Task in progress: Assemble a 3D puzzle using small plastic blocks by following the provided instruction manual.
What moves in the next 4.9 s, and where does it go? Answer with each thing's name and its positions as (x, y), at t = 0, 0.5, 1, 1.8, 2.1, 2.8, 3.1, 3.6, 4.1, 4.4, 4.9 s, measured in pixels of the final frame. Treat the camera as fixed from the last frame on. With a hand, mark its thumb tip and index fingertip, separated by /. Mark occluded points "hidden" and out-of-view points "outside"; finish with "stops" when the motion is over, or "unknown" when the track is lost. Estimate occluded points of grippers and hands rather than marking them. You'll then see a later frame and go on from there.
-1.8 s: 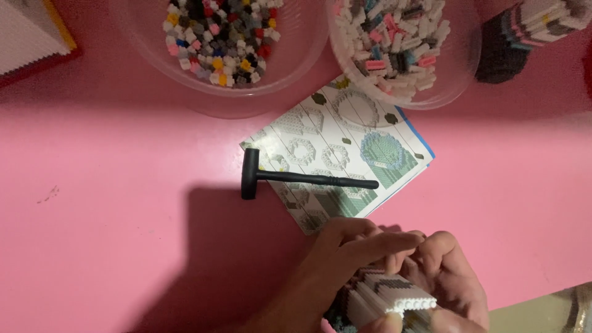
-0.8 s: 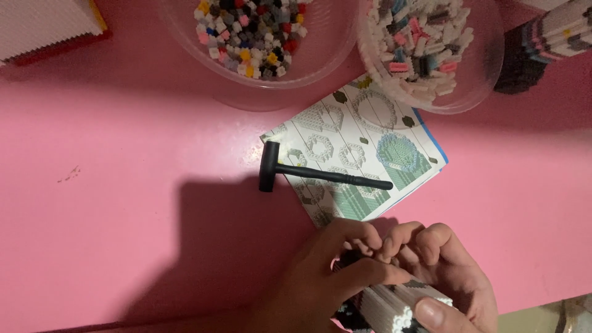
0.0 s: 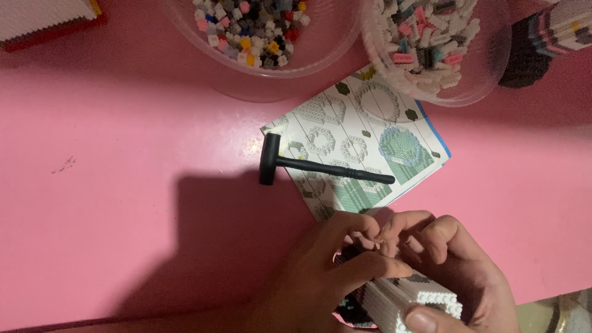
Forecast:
white and dark gray hollow block tower: (396, 294) (399, 291) (404, 293) (402, 296) (403, 296) (400, 296) (400, 298) (428, 314) (421, 296) stops
left hand: (382, 315)/(397, 278) (400, 282)/(389, 261) (397, 313)/(408, 272) (387, 327)/(408, 267) (390, 323)/(406, 266) (387, 319)/(404, 265) (402, 289)/(397, 263) outside/(415, 232) outside/(419, 249) (393, 311)/(409, 246) (382, 302)/(400, 243)
right hand: (412, 308)/(436, 269) (429, 324)/(427, 270) (465, 325)/(440, 267) (416, 290)/(407, 280) (424, 309)/(414, 264) (420, 307)/(421, 275) (388, 315)/(424, 254) outside/(465, 254) outside/(439, 251) (429, 312)/(427, 262) outside/(426, 265)

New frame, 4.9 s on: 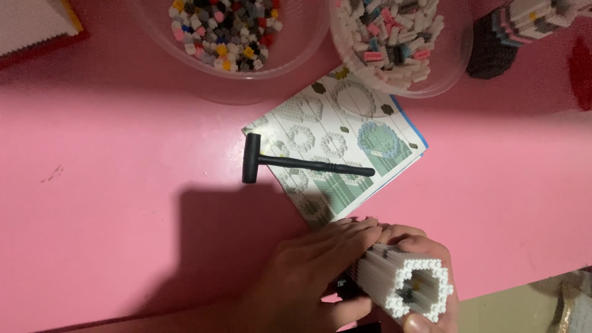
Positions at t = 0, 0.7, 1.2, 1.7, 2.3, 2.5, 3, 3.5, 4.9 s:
white and dark gray hollow block tower: (393, 279) (387, 283) (387, 279) (395, 269) (389, 265) (389, 266) (388, 266) (409, 280) (339, 247)
small black toy hammer: (296, 163) (296, 163) (296, 163) (296, 163) (296, 163) (296, 163) (296, 163) (296, 163) (379, 151)
left hand: (364, 289)/(375, 230) (400, 303)/(373, 293) (411, 319)/(364, 273) (371, 283)/(377, 235) (355, 274)/(367, 232) (356, 275)/(361, 235) (358, 273)/(359, 233) (356, 317)/(361, 262) (348, 290)/(350, 201)
right hand: (409, 317)/(401, 250) (457, 265)/(374, 229) (422, 287)/(421, 215) (433, 325)/(422, 228) (401, 300)/(402, 240) (396, 298)/(400, 243) (392, 291)/(399, 239) (433, 276)/(406, 210) (439, 187)/(434, 183)

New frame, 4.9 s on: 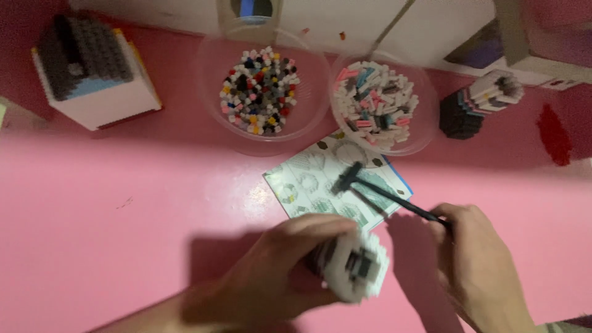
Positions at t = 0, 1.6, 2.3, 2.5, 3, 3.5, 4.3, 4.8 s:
white and dark gray hollow block tower: (344, 261) (339, 221) (352, 220) (354, 219) (366, 244) (374, 254) (362, 256) (371, 260)
small black toy hammer: (381, 192) (478, 273) (550, 247) (589, 265) (447, 224) (441, 244) stops
left hand: (351, 296)/(353, 226) (323, 249)/(357, 206) (335, 249)/(364, 206) (335, 247)/(366, 201) (375, 259)/(360, 247) (395, 273)/(365, 260) (388, 277)/(355, 258) (389, 295)/(356, 250)
right hand: (433, 225)/(429, 222) (522, 296)/(523, 301) (502, 307)/(508, 317) (513, 323)/(505, 312) (462, 265)/(466, 273) (358, 311)/(411, 210) (335, 310)/(381, 219) (358, 307)/(425, 233)

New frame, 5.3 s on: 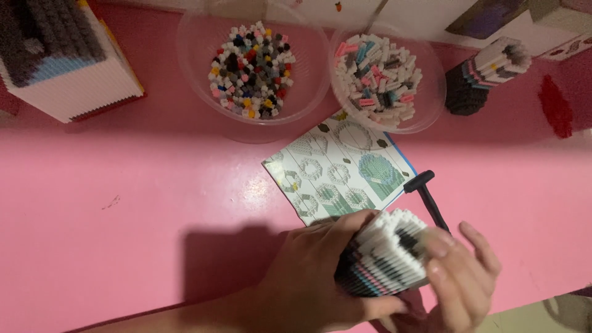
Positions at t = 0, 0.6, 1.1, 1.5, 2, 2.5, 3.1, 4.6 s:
white and dark gray hollow block tower: (381, 259) (404, 285) (391, 283) (392, 280) (399, 301) (402, 330) (450, 321) (534, 187)
left hand: (396, 305)/(372, 219) (382, 299)/(400, 258) (370, 303)/(378, 216) (373, 293)/(383, 221) (351, 292)/(391, 227) outside/(401, 268) outside/(405, 262) (355, 304)/(359, 313)
right hand: (393, 301)/(435, 269) (428, 313)/(403, 253) (362, 294)/(411, 251) (383, 313)/(420, 224) (373, 332)/(405, 255) (424, 329)/(407, 294) (444, 304)/(435, 285) (500, 186)/(563, 169)

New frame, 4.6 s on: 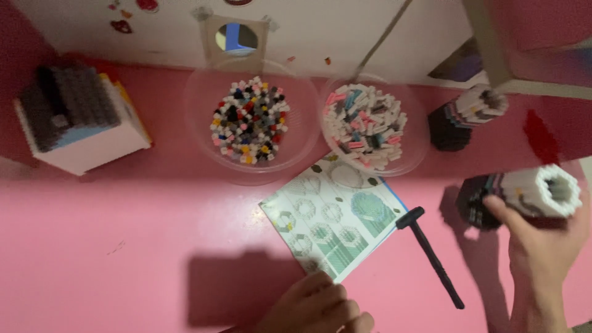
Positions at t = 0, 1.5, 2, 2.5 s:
white and dark gray hollow block tower: (516, 196) (478, 138) stops
small black toy hammer: (427, 250) (374, 246) (321, 228) (322, 213)
folded instruction manual: (331, 213) (331, 213) (320, 213) (331, 198)
right hand: (487, 197)/(543, 179) (398, 246)/(388, 229) (330, 234)/(331, 203) (358, 230)/(370, 190)

